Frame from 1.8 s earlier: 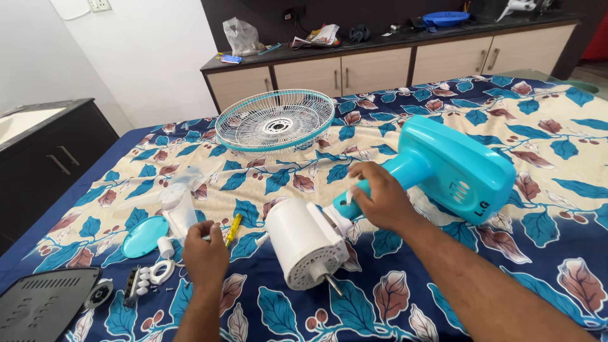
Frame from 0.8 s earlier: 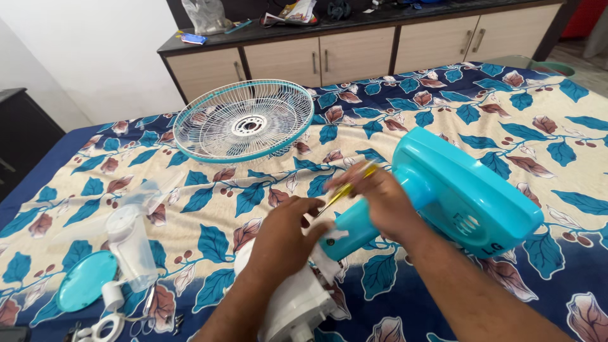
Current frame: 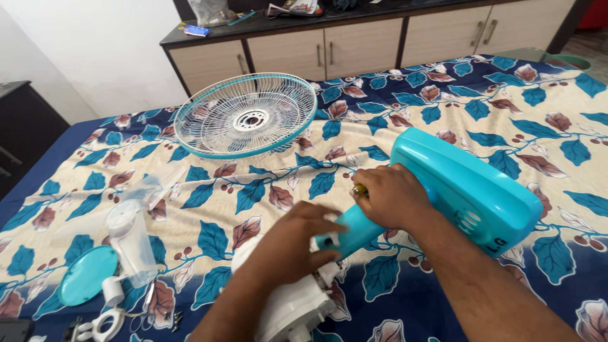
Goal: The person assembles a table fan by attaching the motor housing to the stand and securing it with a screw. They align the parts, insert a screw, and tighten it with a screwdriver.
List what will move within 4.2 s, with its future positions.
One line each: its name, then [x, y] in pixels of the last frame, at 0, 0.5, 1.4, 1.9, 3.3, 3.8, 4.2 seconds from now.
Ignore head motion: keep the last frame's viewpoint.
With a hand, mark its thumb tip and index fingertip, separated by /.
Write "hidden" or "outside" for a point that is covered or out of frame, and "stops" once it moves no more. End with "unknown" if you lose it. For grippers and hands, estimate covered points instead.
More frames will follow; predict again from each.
turquoise fan stand with white motor housing: [404, 204] [406, 203] [404, 203] [403, 203] [400, 203] [387, 214] [384, 219]
yellow screwdriver: [359, 190] [363, 192] [364, 191] [366, 190] [373, 185] [388, 189] [387, 198]
small white wing screw: hidden hidden [337, 236] [336, 233] [264, 193] [253, 220] [245, 240]
left hand: [336, 251]/[338, 229] [337, 224]/[336, 200] [340, 242]/[349, 220] [339, 244]/[346, 224] [266, 194]/[268, 197] [277, 214]/[266, 201] [344, 276]/[327, 253]
right hand: [357, 193]/[356, 185] [356, 193]/[358, 185] [358, 192]/[362, 188] [359, 191]/[365, 189] [357, 183]/[367, 183] [396, 182]/[384, 184] [401, 191]/[385, 194]

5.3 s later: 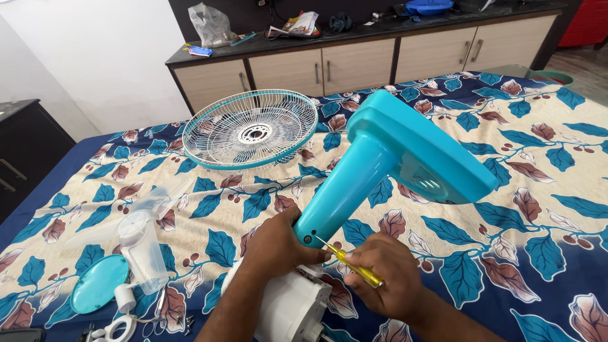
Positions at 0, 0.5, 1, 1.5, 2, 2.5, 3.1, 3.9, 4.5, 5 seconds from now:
turquoise fan stand with white motor housing: [359, 176] [360, 179] [362, 184] [364, 188] [367, 192] [369, 193] stops
yellow screwdriver: [351, 264] [324, 262] [349, 239] [345, 264] [372, 244] [383, 221] [378, 239] [382, 240] [381, 253] hidden
small white wing screw: [252, 244] [252, 244] [252, 244] [252, 244] [252, 244] [252, 244] [252, 243] [252, 241] [293, 221] [347, 225]
left hand: [329, 262]/[302, 226] [324, 255]/[303, 226] [328, 262]/[304, 231] [327, 261]/[306, 232] [330, 265]/[309, 239] [336, 278]/[317, 244] [320, 226]/[314, 206] [256, 246]/[250, 240] [290, 230]/[292, 214] [328, 254]/[316, 199]
right hand: [345, 277]/[352, 259] [310, 263]/[324, 254] [343, 232]/[344, 240] [340, 268]/[346, 257] [377, 208]/[365, 216] [371, 206]/[358, 206] [387, 208]/[372, 212] [380, 247]/[377, 227] [372, 230]/[376, 221] [347, 234]/[349, 225]

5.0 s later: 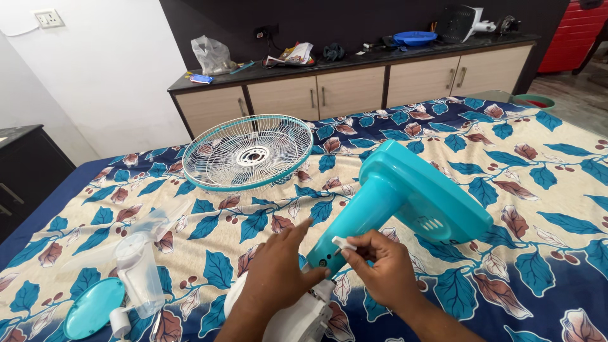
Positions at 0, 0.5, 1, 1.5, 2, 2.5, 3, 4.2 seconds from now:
turquoise fan stand with white motor housing: [369, 211] [367, 207] [368, 210] [369, 210] [369, 210] [371, 219] stops
small white wing screw: [344, 244] [328, 255] [322, 252] [331, 260] [331, 264] [330, 270] [332, 295] [334, 286]
left hand: [325, 274]/[313, 219] [325, 276]/[314, 246] [326, 280]/[315, 247] [325, 280]/[314, 247] [325, 280]/[312, 249] [325, 307]/[307, 264] [313, 314]/[310, 282] [310, 321]/[307, 285]
right hand: [343, 254]/[346, 244] [329, 268]/[337, 261] [332, 277]/[320, 256] [339, 253]/[331, 237] [328, 256]/[329, 242] [329, 269]/[334, 249] [331, 286]/[326, 274] [320, 284]/[323, 265]

